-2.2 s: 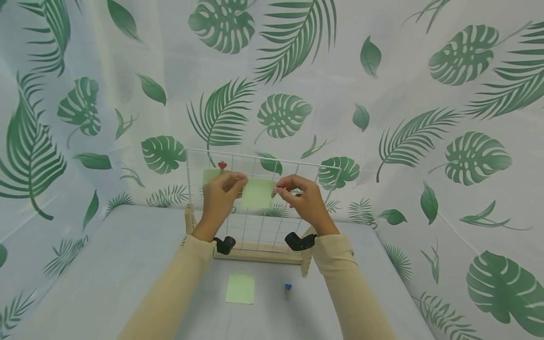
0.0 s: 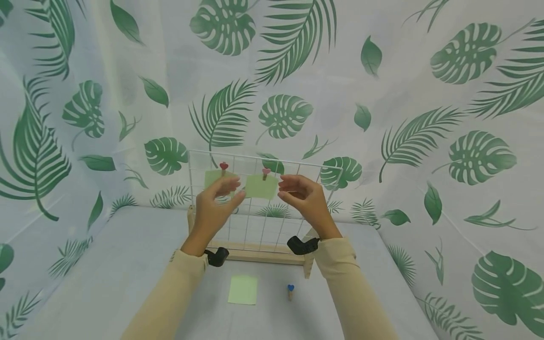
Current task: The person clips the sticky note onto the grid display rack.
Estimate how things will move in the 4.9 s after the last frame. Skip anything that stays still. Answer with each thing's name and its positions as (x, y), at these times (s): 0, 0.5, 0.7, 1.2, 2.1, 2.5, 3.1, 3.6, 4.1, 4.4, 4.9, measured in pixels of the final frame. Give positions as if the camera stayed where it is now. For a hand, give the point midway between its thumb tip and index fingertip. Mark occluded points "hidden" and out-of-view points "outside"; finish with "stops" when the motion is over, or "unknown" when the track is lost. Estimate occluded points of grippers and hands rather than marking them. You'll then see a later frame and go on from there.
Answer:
left hand: (252, 186) (251, 194) (251, 196) (251, 204) (250, 216) (249, 222) (246, 229) (245, 234) (246, 239) (247, 243) (248, 248)
right hand: (289, 187) (292, 195) (292, 198) (294, 206) (296, 221) (298, 227) (300, 236) (301, 241) (302, 246) (302, 248) (302, 253)

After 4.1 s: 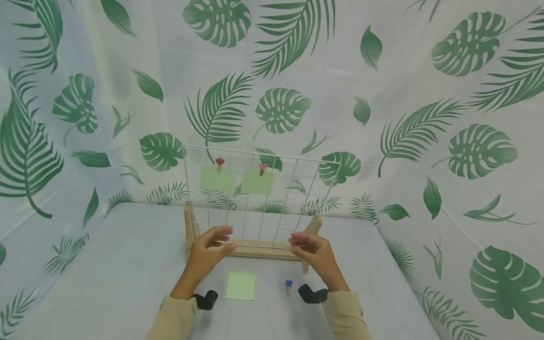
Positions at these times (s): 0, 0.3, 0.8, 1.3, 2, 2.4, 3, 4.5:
left hand: (244, 236) (244, 240) (245, 245) (247, 252) (246, 258) (246, 261) (247, 266) (241, 273)
right hand: (300, 242) (300, 245) (300, 250) (300, 255) (299, 262) (299, 264) (300, 270) (300, 283)

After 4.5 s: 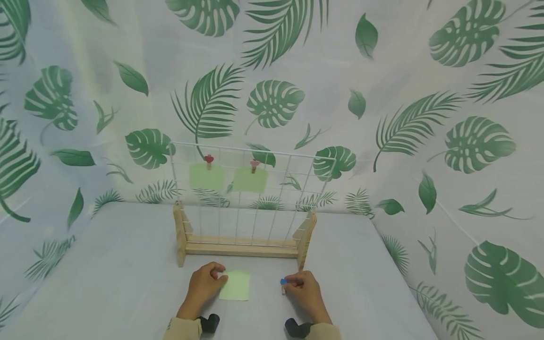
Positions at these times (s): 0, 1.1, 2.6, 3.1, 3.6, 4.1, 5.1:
light green sticky note: (235, 285) (236, 285) (239, 272) (240, 268) (242, 264) (244, 261) (248, 256)
wooden clip with blue top: (283, 284) (291, 276) (294, 264) (295, 260) (296, 256) (298, 249) (304, 238)
left hand: (235, 273) (234, 272) (237, 257) (239, 253) (242, 248) (244, 244) (247, 239)
right hand: (295, 281) (297, 274) (301, 262) (302, 258) (303, 253) (306, 247) (312, 237)

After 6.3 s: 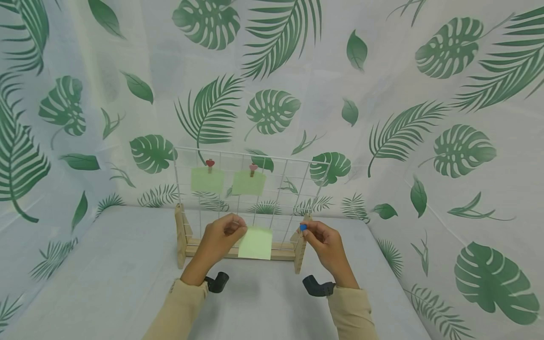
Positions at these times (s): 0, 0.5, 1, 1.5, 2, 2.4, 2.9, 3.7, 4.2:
light green sticky note: (256, 244) (262, 234) (265, 224) (269, 217) (272, 210) (275, 205) (278, 201) (283, 197) (286, 196)
wooden clip with blue top: (303, 229) (304, 224) (305, 218) (309, 212) (310, 207) (309, 204) (309, 201) (308, 189) (306, 183)
left hand: (255, 227) (261, 218) (263, 209) (268, 201) (271, 196) (273, 193) (276, 188) (282, 184) (284, 183)
right hand: (311, 228) (312, 223) (314, 217) (317, 212) (318, 208) (317, 203) (316, 200) (318, 187) (316, 181)

